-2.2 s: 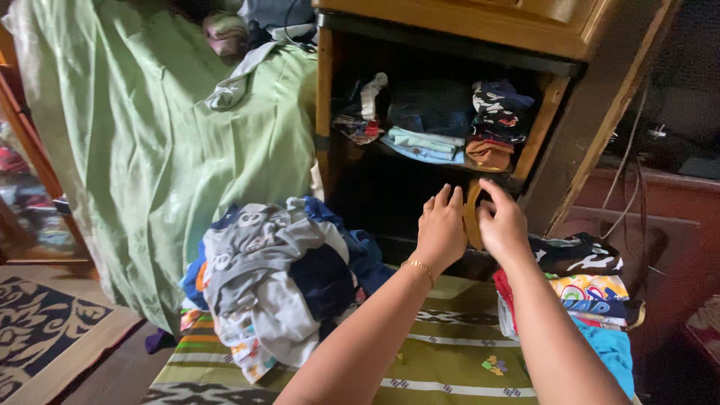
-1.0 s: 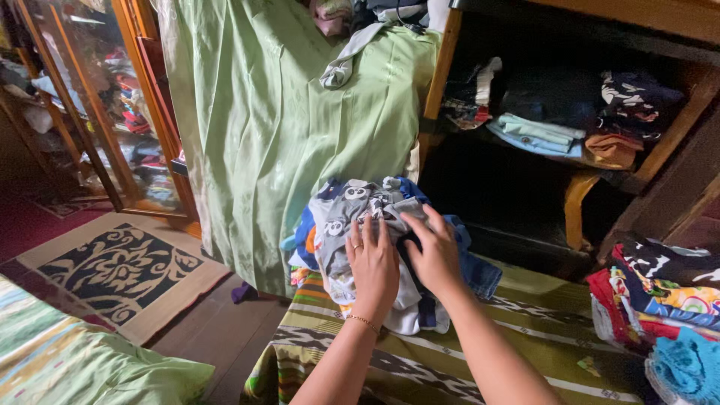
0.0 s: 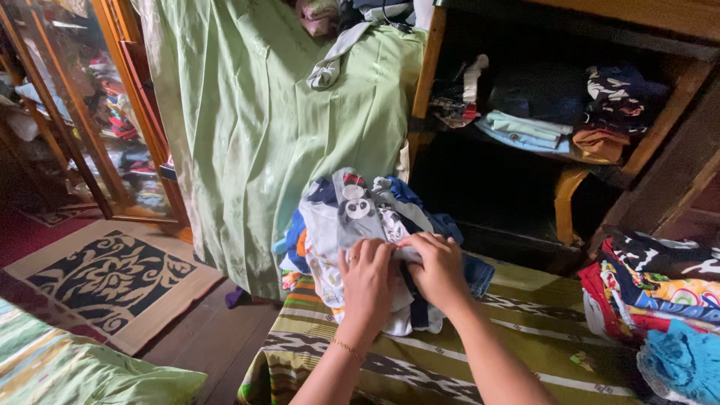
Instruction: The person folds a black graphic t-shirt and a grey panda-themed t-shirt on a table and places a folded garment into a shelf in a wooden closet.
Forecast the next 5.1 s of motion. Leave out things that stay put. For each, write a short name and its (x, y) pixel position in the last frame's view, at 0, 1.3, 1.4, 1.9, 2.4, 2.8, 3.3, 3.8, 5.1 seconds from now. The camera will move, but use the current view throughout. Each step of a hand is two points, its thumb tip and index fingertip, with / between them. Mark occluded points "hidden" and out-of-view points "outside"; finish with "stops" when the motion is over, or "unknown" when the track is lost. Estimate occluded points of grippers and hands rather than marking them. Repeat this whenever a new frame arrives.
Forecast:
grey panda t-shirt: (371, 225) (506, 344) (519, 353) (549, 400) (530, 402) outside (510, 380) (544, 293) (509, 375)
left hand: (392, 270)/(392, 245) (492, 351)/(505, 327) (506, 368)/(523, 340) outside/(555, 381) (488, 389)/(524, 364) (510, 383)/(487, 347) (490, 329)/(495, 321) (524, 279)/(529, 264) (478, 384)/(471, 373)
right hand: (414, 262)/(401, 244) (554, 383)/(543, 358) (573, 399)/(562, 372) outside (552, 338)/(543, 322) (543, 346)/(514, 324) (589, 368)/(583, 350) (615, 313)/(618, 304) outside/(573, 395)

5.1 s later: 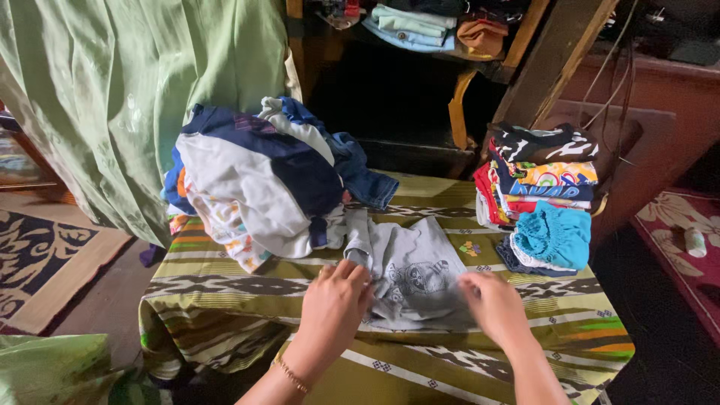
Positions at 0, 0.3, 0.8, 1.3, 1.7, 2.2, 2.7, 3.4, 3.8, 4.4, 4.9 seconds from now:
grey panda t-shirt: (409, 276) (409, 276) (432, 288) (429, 286) (418, 286) (422, 279) (422, 288) (428, 299) (415, 300) stops
left hand: (371, 289)/(364, 281) (372, 297)/(371, 277) (365, 292)/(374, 284) (419, 281)/(427, 266) (380, 272)/(365, 243) (405, 315)/(399, 291) (391, 372)/(396, 352) (424, 292)/(414, 262) (383, 270)/(369, 242) (376, 272)/(371, 244) (391, 278)/(387, 253)
right hand: (463, 289)/(458, 279) (455, 272)/(450, 255) (493, 298)/(491, 284) (441, 288)/(438, 263) (450, 276)/(457, 254) (459, 294)/(456, 270) (476, 356)/(472, 341) (438, 286)/(443, 260) (441, 294)/(464, 262) (386, 277)/(396, 248) (437, 273)/(447, 249)

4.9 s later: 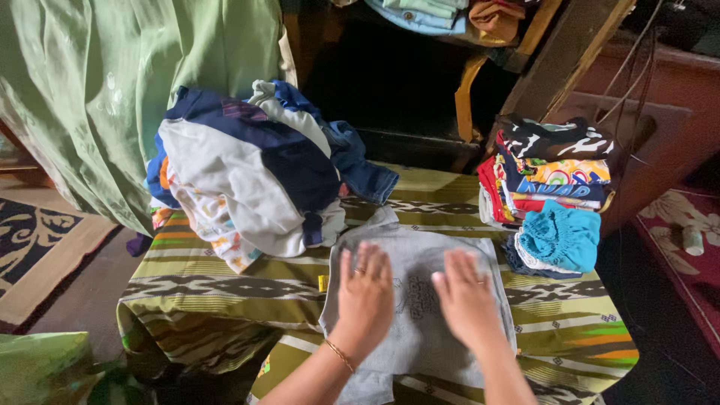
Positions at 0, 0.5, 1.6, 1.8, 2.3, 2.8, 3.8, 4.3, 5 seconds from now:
left hand: (387, 281)/(384, 253) (385, 292)/(374, 258) (381, 295)/(371, 260) (386, 288)/(374, 255) (393, 273)/(383, 242) (400, 289)/(395, 258) (399, 320)/(392, 284) (373, 400)/(373, 388) (385, 342)/(387, 325)
right hand: (436, 277)/(448, 250) (456, 294)/(472, 266) (460, 301)/(478, 273) (451, 287)/(466, 261) (440, 260)/(453, 237) (413, 289)/(422, 257) (447, 315)/(458, 282) (437, 366)/(437, 331) (447, 369)/(445, 345)

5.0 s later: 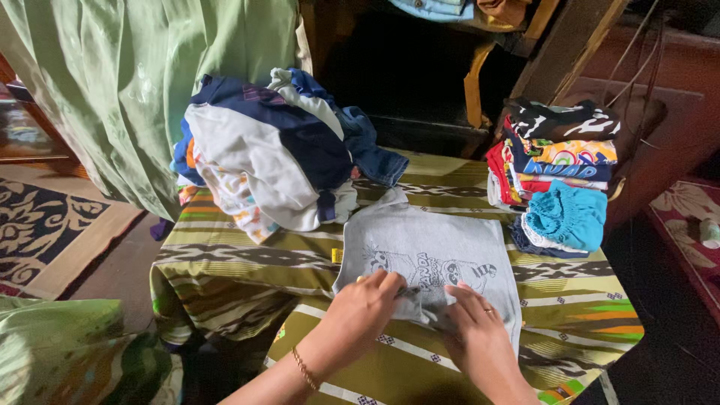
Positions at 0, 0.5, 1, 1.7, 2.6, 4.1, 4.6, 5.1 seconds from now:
grey panda t-shirt: (425, 270) (423, 261) (422, 261) (424, 252) (424, 258) (420, 260) (427, 262) (422, 258)
left hand: (393, 304)/(394, 289) (390, 254)/(390, 246) (384, 250)/(384, 244) (393, 251)/(397, 233) (377, 305)/(394, 282) (402, 288)/(384, 248) (403, 293)/(385, 250) (398, 261)/(393, 230)
right hand: (451, 333)/(449, 311) (479, 296)/(479, 287) (480, 299)/(482, 290) (473, 272)/(472, 256) (476, 315)/(463, 296) (464, 295)/(482, 269) (413, 293)/(424, 258) (401, 257)/(406, 232)

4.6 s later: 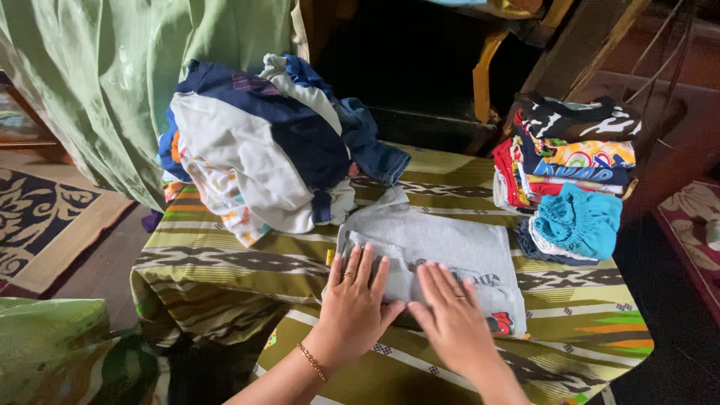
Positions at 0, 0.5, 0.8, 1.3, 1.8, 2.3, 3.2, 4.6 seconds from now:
left hand: (401, 304)/(383, 257) (396, 267)/(391, 233) (401, 267)/(388, 234) (405, 241)/(387, 211) (392, 242)/(385, 211) (397, 242)/(383, 213) (387, 208)/(392, 199) (396, 268)/(404, 244)
right hand: (412, 304)/(423, 265) (399, 263)/(405, 235) (433, 248)/(447, 223) (436, 253)/(454, 225) (393, 242)/(404, 218) (455, 248)/(475, 222) (477, 237)/(472, 221) (444, 266)/(455, 237)

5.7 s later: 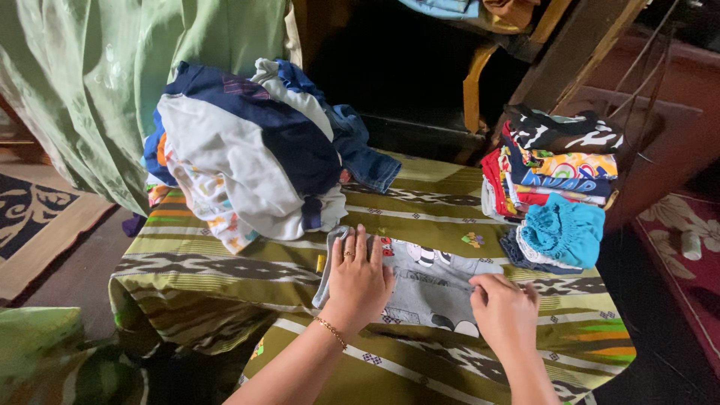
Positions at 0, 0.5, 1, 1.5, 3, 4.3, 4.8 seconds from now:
grey panda t-shirt: (416, 287) (413, 290) (417, 286) (414, 284) (396, 279) (387, 280) (390, 279)
left hand: (387, 267)/(374, 235) (394, 288)/(399, 251) (401, 274)/(398, 244) (389, 263)/(363, 231) (462, 316)/(455, 276) (432, 295)/(447, 279) (426, 297)/(439, 287)
right hand: (480, 288)/(476, 282) (391, 266)/(400, 242) (443, 279)/(465, 253) (443, 280)/(466, 254) (471, 287)/(485, 239) (462, 322)/(464, 296) (461, 333)/(457, 315)

